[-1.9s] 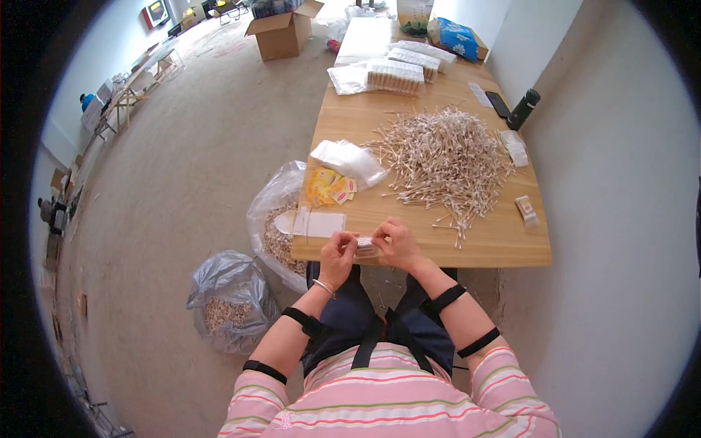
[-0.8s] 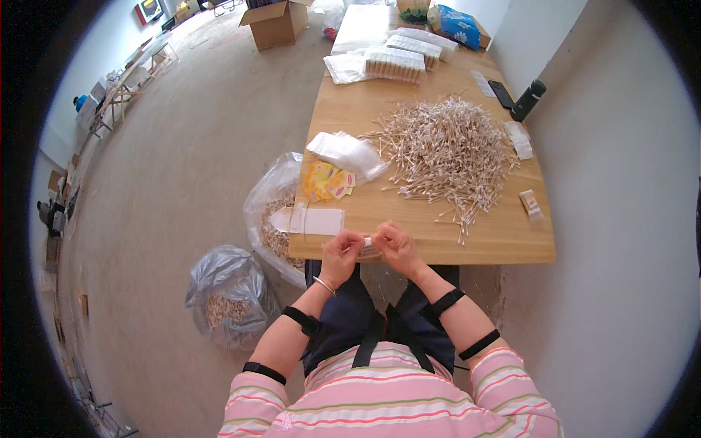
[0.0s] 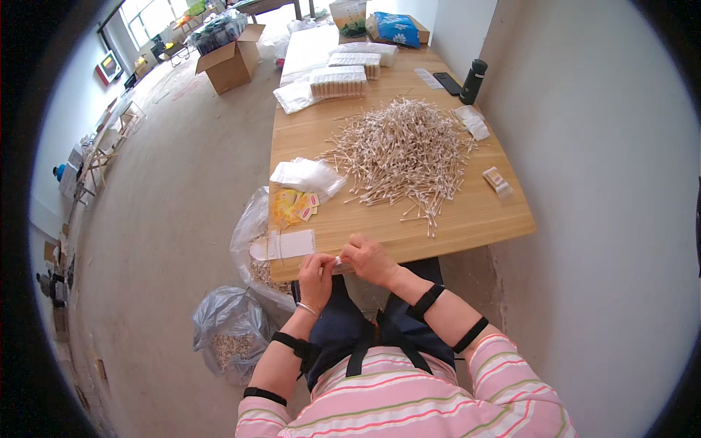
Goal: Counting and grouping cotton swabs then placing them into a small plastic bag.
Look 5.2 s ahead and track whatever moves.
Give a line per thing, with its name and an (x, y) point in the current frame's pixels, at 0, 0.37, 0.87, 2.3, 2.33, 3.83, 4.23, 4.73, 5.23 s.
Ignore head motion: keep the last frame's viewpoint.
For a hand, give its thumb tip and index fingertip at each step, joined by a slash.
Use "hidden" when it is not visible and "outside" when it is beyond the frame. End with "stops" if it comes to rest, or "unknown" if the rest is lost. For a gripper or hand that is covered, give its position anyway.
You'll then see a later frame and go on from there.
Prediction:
filled small packet of cotton swabs: (340, 265) (347, 263) (475, 199) (487, 180) stops
small clear plastic bag: hidden hidden hidden (320, 183) (320, 183) (286, 242) (280, 242) (260, 242) (238, 244)
left hand: (333, 262)/(330, 261) (340, 258)/(335, 259) (328, 261)/(325, 262) (337, 262)/(334, 262) (337, 262)/(334, 262) (289, 257)/(293, 255) (287, 255)/(286, 257) (278, 257)/(276, 261) (261, 259)/(255, 261)
right hand: (345, 261)/(347, 259) (350, 259)/(353, 257) (475, 205)/(476, 207) (344, 197)/(341, 196) (343, 197)/(341, 196) (295, 256)/(299, 254) (295, 250)/(297, 248) (281, 244)/(286, 244) (263, 245)/(267, 243)

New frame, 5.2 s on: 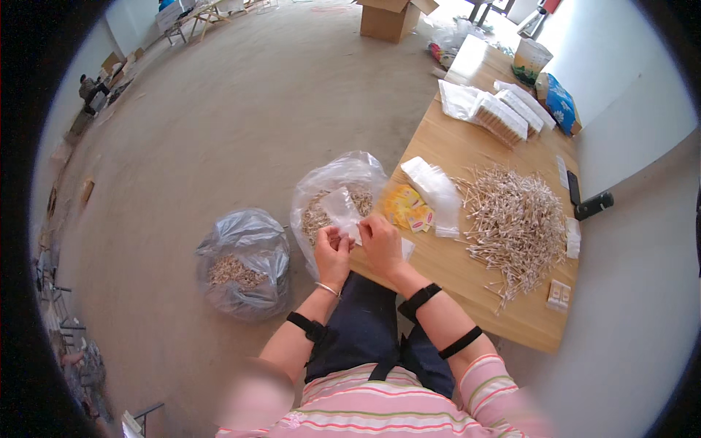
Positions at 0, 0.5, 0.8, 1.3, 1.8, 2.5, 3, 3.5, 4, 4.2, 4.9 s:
small clear plastic bag: (342, 211) (325, 202) (331, 215) (334, 218) (339, 222) (354, 227) stops
bunch of cotton swabs: hidden hidden hidden hidden hidden hidden (472, 264) (456, 267) (447, 269) stops
left hand: (346, 234)/(337, 230) (324, 215)/(329, 221) (335, 227)/(339, 231) (343, 232)/(346, 239) (350, 241)/(335, 238) (444, 281)/(457, 261) (461, 265)/(467, 245) (443, 269)/(444, 264) (429, 274)/(437, 266) (429, 273)/(438, 265) (431, 268)/(435, 259)
right hand: (361, 225)/(366, 226) (344, 212)/(348, 212) (357, 219)/(355, 215) (356, 214)/(356, 213) (361, 222)/(364, 217) (450, 282)/(462, 271) (475, 286)/(487, 279) (481, 285)/(491, 279) (476, 268)/(475, 266) (455, 266)/(456, 263) (483, 271)/(484, 266)

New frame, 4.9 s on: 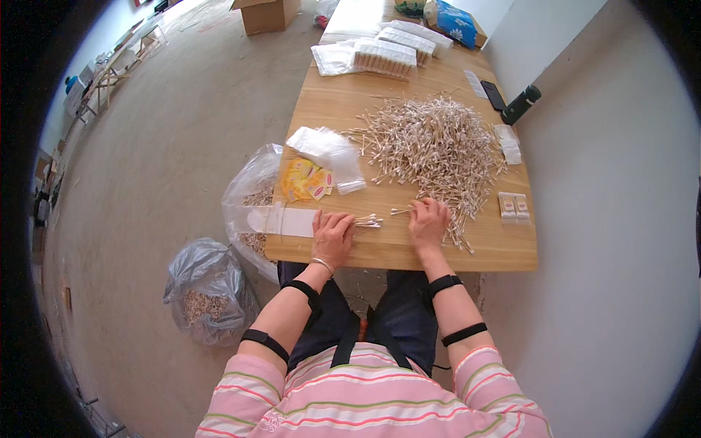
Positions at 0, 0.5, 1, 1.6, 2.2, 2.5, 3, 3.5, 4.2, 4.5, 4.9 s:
bunch of cotton swabs: (365, 221) (358, 229) (358, 230) (363, 228) (354, 228) (361, 229) (355, 227) (349, 219) (342, 229) stops
left hand: (354, 229)/(353, 218) (356, 235)/(354, 214) (356, 239)/(355, 215) (353, 235)/(354, 218) (353, 237)/(353, 213) (353, 238)/(355, 216) (367, 250)/(356, 215) (371, 243)/(354, 205) (323, 219)/(323, 203) (324, 216)/(325, 201) (316, 209)/(320, 196)
right hand: (412, 211)/(411, 206) (371, 231)/(367, 224) (369, 233)/(367, 216) (385, 225)/(380, 214) (366, 222)/(361, 218) (376, 222)/(375, 208) (389, 221)/(389, 208) (384, 222)/(382, 211) (334, 252)/(349, 216) (335, 243)/(353, 208) (348, 237)/(362, 206)

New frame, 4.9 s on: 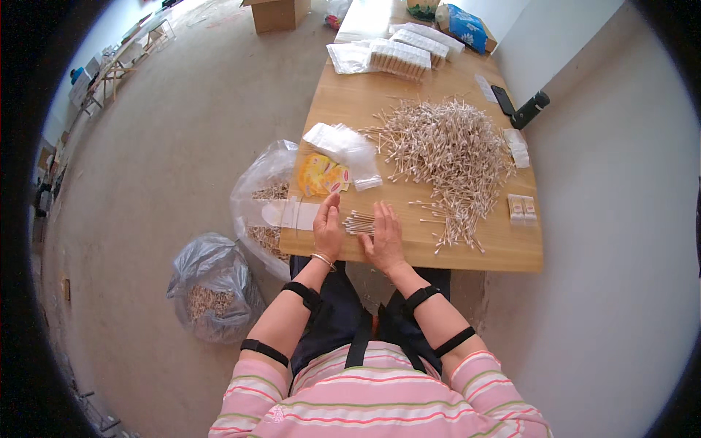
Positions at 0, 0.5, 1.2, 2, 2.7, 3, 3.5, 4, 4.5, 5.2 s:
left hand: (332, 206)/(335, 193) (351, 208)/(353, 197) (365, 228)/(358, 203) (344, 202)/(350, 193) (355, 237)/(354, 218) (362, 260)/(357, 234) (365, 258)/(358, 230) (366, 252)/(357, 226) (364, 246)/(359, 223) (358, 241)/(358, 215)
right hand: (362, 235)/(378, 204) (369, 221)/(377, 199) (398, 210)/(400, 208) (372, 211)/(377, 194) (351, 249)/(371, 210) (354, 250)/(371, 210) (355, 251)/(371, 210) (361, 248)/(371, 210) unknown

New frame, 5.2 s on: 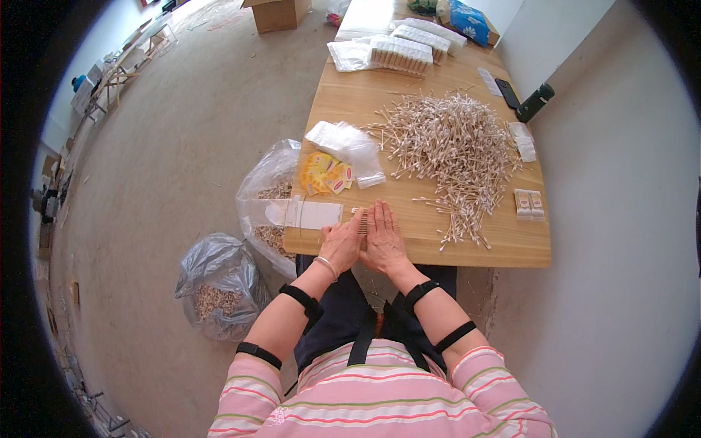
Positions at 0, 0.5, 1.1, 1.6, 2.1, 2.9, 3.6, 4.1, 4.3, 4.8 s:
bunch of cotton swabs: (364, 221) (364, 221) (358, 221) (329, 214) (319, 212) hidden (296, 212) (277, 210) (277, 213) (288, 215)
left hand: (362, 238)/(361, 211) (359, 236)/(358, 210) (344, 210)/(346, 197) (306, 204)/(315, 195) (300, 201)/(309, 194) (290, 231)/(293, 200) (288, 230)/(293, 201) (273, 210)/(258, 193) (275, 207)/(274, 207) (281, 206)/(283, 212)
right hand: (360, 241)/(373, 207) (358, 244)/(373, 208) (349, 245)/(367, 213) (319, 237)/(338, 207) (311, 233)/(329, 205) unknown

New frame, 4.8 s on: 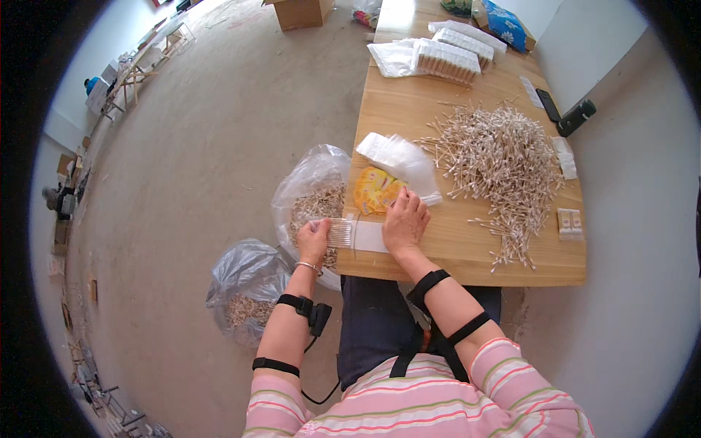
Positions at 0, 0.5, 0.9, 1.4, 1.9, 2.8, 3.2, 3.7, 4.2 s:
small yellow label card: (393, 198) (379, 209) (355, 232) (355, 230) (340, 231) stops
bunch of cotton swabs: hidden hidden hidden hidden (507, 247) (516, 249) (468, 225) (460, 223) (454, 233)
left hand: (327, 219)/(328, 225) (327, 219)/(326, 224) (329, 218)/(327, 223) (332, 218)/(329, 222) (332, 217)/(330, 221) (362, 233)/(349, 212) (430, 251)/(434, 227) (420, 225)/(422, 216) (422, 235)/(421, 232)
right hand: (387, 207)/(400, 190) (375, 213)/(378, 211) (358, 232)/(363, 224) (363, 227)/(366, 221) (346, 229)/(352, 220) (502, 247)/(519, 239) (446, 242)/(460, 226) (454, 234)/(463, 226) (471, 227)/(477, 220)

